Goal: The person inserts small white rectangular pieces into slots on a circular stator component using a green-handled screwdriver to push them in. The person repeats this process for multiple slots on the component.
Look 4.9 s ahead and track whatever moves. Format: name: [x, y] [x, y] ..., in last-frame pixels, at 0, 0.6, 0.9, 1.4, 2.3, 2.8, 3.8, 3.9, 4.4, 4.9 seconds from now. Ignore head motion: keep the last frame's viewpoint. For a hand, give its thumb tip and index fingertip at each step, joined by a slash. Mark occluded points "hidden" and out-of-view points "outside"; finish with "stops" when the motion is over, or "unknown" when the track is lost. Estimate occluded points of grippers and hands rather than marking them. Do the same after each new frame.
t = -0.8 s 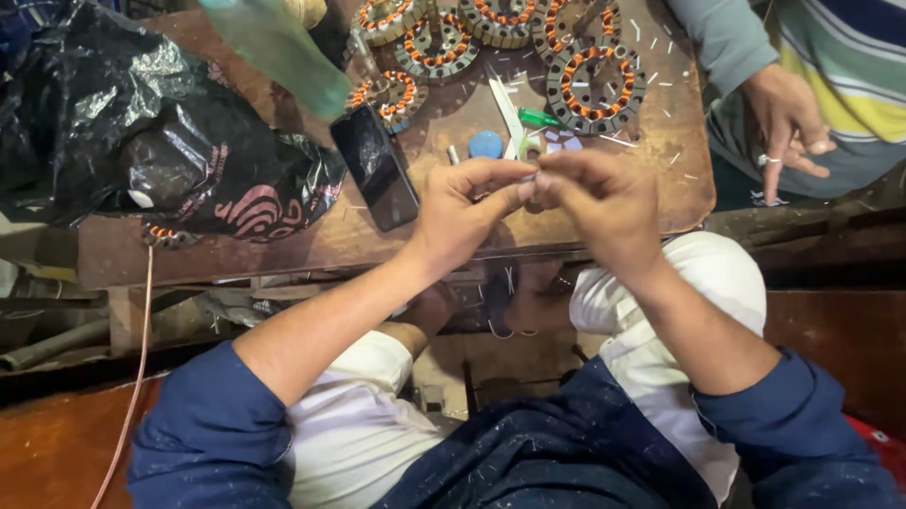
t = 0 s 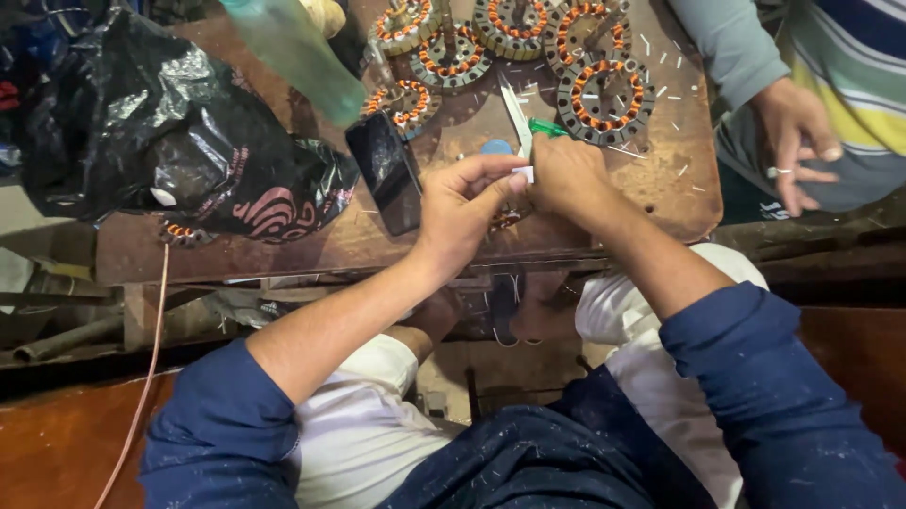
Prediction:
green-handled scissors: [525, 141] [536, 216] [538, 216] [573, 181] [551, 172] stops
circular stator with copper coils: [507, 216] [507, 216] [507, 216] hidden hidden hidden [476, 217] [476, 219] [479, 213] [487, 210]
small white rectangular piece: [522, 174] [524, 174] [525, 175] [538, 193] [544, 204] [525, 212] [489, 226] [488, 226] [483, 217] hidden
left hand: [519, 181]/[524, 165] [512, 179]/[518, 166] [514, 181]/[517, 166] [534, 198]/[529, 160] [535, 209]/[536, 202] [534, 216]/[524, 189] [471, 230]/[474, 203] [470, 228]/[473, 204] [467, 228]/[472, 202] [474, 230]/[480, 199]
right hand: [520, 184]/[545, 154] [523, 296]/[539, 197] [524, 288]/[539, 192] [585, 213]/[582, 172] [554, 203]/[547, 195] [548, 210]/[548, 194] [507, 231]/[497, 224] [506, 230]/[497, 222] [497, 229]/[491, 219] [503, 219]/[495, 213]

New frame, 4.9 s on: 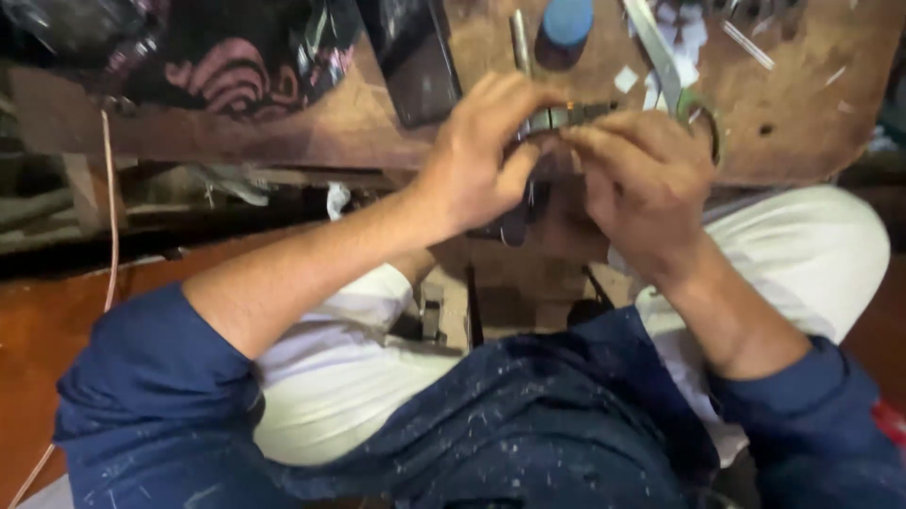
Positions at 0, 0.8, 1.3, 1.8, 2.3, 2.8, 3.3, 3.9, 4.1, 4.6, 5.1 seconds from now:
green-handled screwdriver: [728, 28] [728, 28] [728, 28] [728, 28] [752, 78] [669, 167] [598, 146] [705, 31] stops
circular stator with copper coils: [558, 119] [545, 158] [555, 140] [555, 105] [551, 116] [554, 116] [547, 113] [562, 121] [555, 122] [557, 129] [560, 122]
small white rectangular piece: [626, 79] [626, 79] [626, 79] [626, 79] [626, 79] [626, 79] [626, 79] [635, 77] [625, 99] [573, 148] [569, 133]
left hand: [536, 149]/[556, 105] [543, 184]/[554, 130] [538, 164]/[568, 109] [538, 123]/[549, 73] [548, 135]/[569, 94] [539, 137]/[565, 98] [533, 136]/[569, 98] [545, 141]/[580, 100] [539, 145]/[570, 100] [552, 146]/[564, 107] [543, 144]/[562, 107]
right hand: [582, 138]/[574, 131] [571, 168]/[589, 148] [583, 147]/[606, 109] [765, 75]/[774, 62] [637, 110]/[667, 82] [588, 145]/[607, 141] [592, 143]/[579, 125] [648, 93]/[645, 62] [640, 103]/[644, 94] [605, 153]/[593, 143] [597, 145]/[592, 134]

